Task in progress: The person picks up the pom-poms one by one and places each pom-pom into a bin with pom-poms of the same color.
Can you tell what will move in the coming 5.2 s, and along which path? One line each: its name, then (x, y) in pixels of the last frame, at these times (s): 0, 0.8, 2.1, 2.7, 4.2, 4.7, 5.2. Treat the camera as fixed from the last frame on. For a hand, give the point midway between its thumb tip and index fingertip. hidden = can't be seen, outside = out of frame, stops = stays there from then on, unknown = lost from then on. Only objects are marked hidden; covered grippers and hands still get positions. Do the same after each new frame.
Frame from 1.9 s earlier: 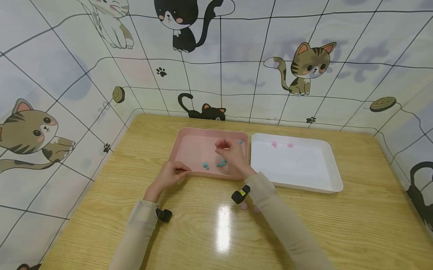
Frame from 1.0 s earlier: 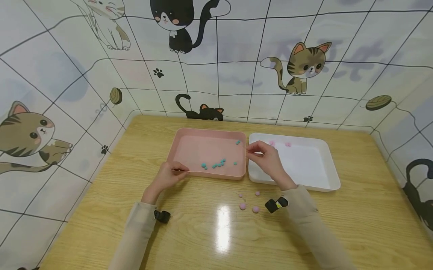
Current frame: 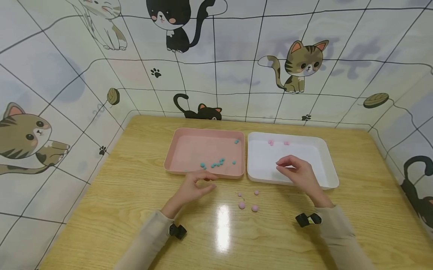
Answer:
large pink pom-pom: (242, 205) (242, 205) (242, 208) (246, 200) (283, 152) (300, 180) hidden
left hand: (219, 184) (248, 199) (251, 209) (254, 201) (295, 152) (294, 151) (281, 160)
right hand: (280, 167) (308, 177) (310, 186) stops

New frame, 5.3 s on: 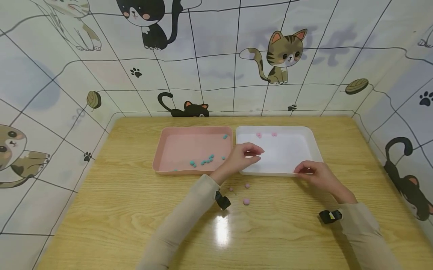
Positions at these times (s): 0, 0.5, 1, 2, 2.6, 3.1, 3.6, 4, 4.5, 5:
left hand: (264, 155) (247, 171) (241, 185) (237, 190) (237, 190) (247, 182) (261, 160) (268, 151) (272, 142) (272, 140)

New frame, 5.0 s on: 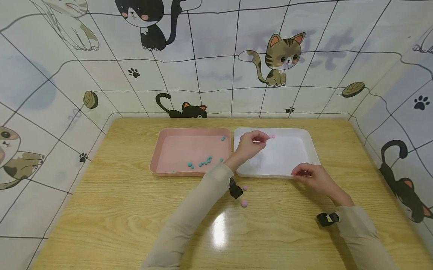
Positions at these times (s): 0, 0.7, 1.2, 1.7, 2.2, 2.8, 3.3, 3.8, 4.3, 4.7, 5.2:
medium pink pom-pom: (245, 187) (245, 187) (245, 187) (245, 187) (245, 188) (245, 189) (249, 178) (258, 176) (266, 174) (273, 173) (273, 173)
left hand: (270, 141) (264, 154) (254, 173) (251, 186) (250, 189) (248, 190) (255, 178) (264, 158) (269, 147) (272, 146) (268, 147)

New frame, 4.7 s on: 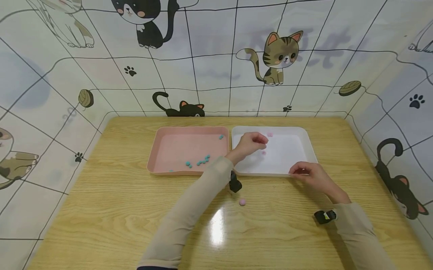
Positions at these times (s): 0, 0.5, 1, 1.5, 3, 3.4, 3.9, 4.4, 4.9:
large pink pom-pom: (242, 202) (242, 202) (242, 202) (242, 202) (243, 201) (248, 193) (256, 175) (263, 156) (268, 148)
left hand: (270, 145) (266, 146) (262, 156) (256, 175) (249, 200) (254, 193) (263, 175) (269, 155) (273, 147)

